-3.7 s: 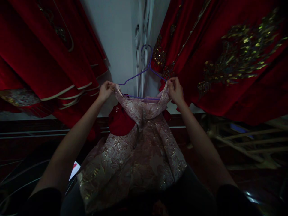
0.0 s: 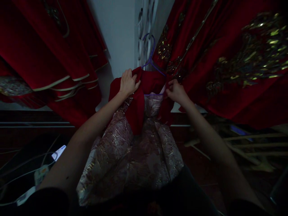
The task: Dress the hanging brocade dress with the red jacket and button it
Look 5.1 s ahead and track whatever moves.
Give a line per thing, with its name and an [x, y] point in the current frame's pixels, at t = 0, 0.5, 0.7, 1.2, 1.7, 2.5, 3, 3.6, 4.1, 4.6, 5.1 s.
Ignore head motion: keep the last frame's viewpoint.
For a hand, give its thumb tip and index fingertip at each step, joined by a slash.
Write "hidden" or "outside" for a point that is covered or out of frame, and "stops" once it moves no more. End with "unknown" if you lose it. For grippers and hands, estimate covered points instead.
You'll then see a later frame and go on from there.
left hand: [142, 81]/[137, 79] [137, 86]/[135, 83] [141, 101]/[141, 98] [142, 100]/[137, 97] [142, 98]/[142, 96] [147, 98]/[146, 99] [147, 100]/[146, 100] [145, 99]/[148, 99] [149, 105]/[152, 106] [144, 113]/[143, 111] [132, 106]/[129, 102]
right hand: [166, 91]/[169, 85] [146, 91]/[149, 88] [147, 93]/[149, 92] [146, 99]/[146, 95] [147, 97]/[146, 94] [150, 95]/[147, 92] [150, 97]/[148, 93] [148, 99]/[153, 90] [161, 110]/[162, 104] [145, 117]/[147, 110] [153, 115]/[153, 110]

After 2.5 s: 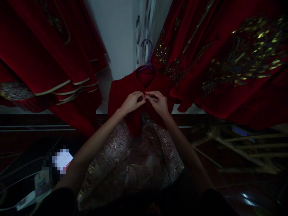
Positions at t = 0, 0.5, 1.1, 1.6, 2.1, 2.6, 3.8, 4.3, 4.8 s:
left hand: [145, 99]/[144, 100] [146, 102]/[145, 102] [144, 101]/[147, 100] [148, 106]/[151, 107] [143, 114]/[142, 113] [131, 108]/[128, 104] [132, 106]/[131, 103] [131, 106]/[131, 104] [132, 118]/[133, 115]
right hand: [148, 97]/[145, 93] [148, 99]/[147, 95] [147, 101]/[152, 92] [160, 112]/[161, 105] [144, 119]/[146, 112] [152, 116]/[152, 112] [135, 104]/[134, 99] [135, 104]/[133, 99] [149, 114]/[148, 113]

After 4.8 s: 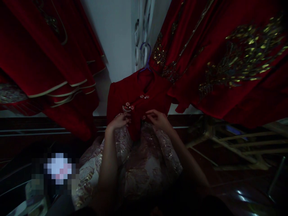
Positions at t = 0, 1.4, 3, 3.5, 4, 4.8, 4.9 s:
left hand: [131, 120]/[132, 117] [137, 121]/[134, 119] stops
right hand: [149, 116]/[147, 114] [142, 123]/[141, 118] [141, 119]/[143, 117] [142, 119]/[144, 116] [143, 118]/[145, 115] [140, 118]/[139, 115] [140, 118]/[139, 115]

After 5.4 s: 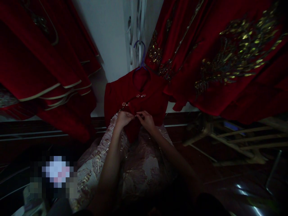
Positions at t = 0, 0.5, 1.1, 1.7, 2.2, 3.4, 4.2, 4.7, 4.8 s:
left hand: [134, 117]/[134, 119] [131, 121]/[130, 118] [137, 121]/[132, 120] [137, 120]/[132, 120] [131, 109]/[130, 108] [125, 106]/[127, 106] [143, 97]/[142, 93] stops
right hand: [138, 116]/[136, 114] [143, 117]/[142, 112] [140, 119]/[139, 116] [138, 120]/[137, 118] [140, 121]/[139, 120] [140, 124]/[139, 122] [149, 126]/[147, 125] stops

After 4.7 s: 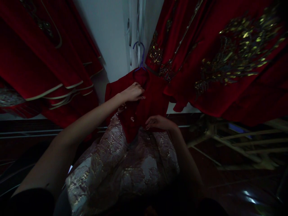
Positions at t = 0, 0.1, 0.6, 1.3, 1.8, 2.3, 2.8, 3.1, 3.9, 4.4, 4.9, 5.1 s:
pink and gold brocade dress: [133, 158] [133, 158] [133, 158] [133, 158] [133, 158] [129, 153] [132, 151] [132, 155] [132, 155] [132, 153] stops
red jacket with ornate buttons: [137, 105] [137, 105] [137, 106] [128, 88] [126, 89] [106, 118] stops
left hand: [142, 98]/[142, 95] [143, 97]/[142, 95] [143, 97]/[141, 95] [126, 91]/[121, 87] [118, 93]/[114, 88] [113, 88]/[111, 88] [104, 97]/[100, 98] [124, 108]/[123, 107] [139, 112]/[137, 113] [143, 114]/[141, 113] [150, 107]/[149, 108] [118, 97]/[118, 97]
right hand: [148, 126]/[146, 125] [147, 126]/[146, 125] [144, 111]/[143, 108] [161, 89]/[162, 85] [162, 82]/[163, 83] [166, 86]/[166, 88] [173, 95]/[172, 96] [166, 106]/[165, 106] [182, 101]/[180, 101] [165, 87]/[164, 88] [165, 80]/[164, 80] [165, 80]/[165, 81]

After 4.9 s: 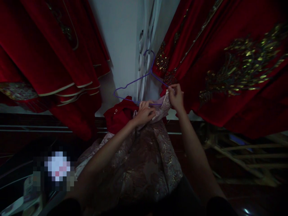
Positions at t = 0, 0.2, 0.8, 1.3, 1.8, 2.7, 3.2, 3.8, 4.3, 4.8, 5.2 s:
pink and gold brocade dress: [137, 157] [137, 155] [135, 154] [135, 154] [137, 151] [137, 150] [136, 153] stops
red jacket with ornate buttons: [119, 117] [119, 117] [119, 117] [119, 117] [119, 117] [117, 112] [126, 105] [126, 101] [138, 93] [141, 95] [143, 97]
left hand: [155, 112]/[154, 113] [125, 100]/[124, 99] [106, 99]/[105, 96] [106, 96]/[106, 93] unknown
right hand: [171, 87]/[170, 87] [171, 88]/[170, 88] [171, 87]/[170, 87] [171, 87]/[170, 88] [169, 88]/[167, 88] [168, 89]/[168, 90] [162, 85]/[163, 93] [145, 99]/[148, 99] [165, 81]/[164, 80] [174, 106]/[176, 100] [158, 94]/[159, 95]

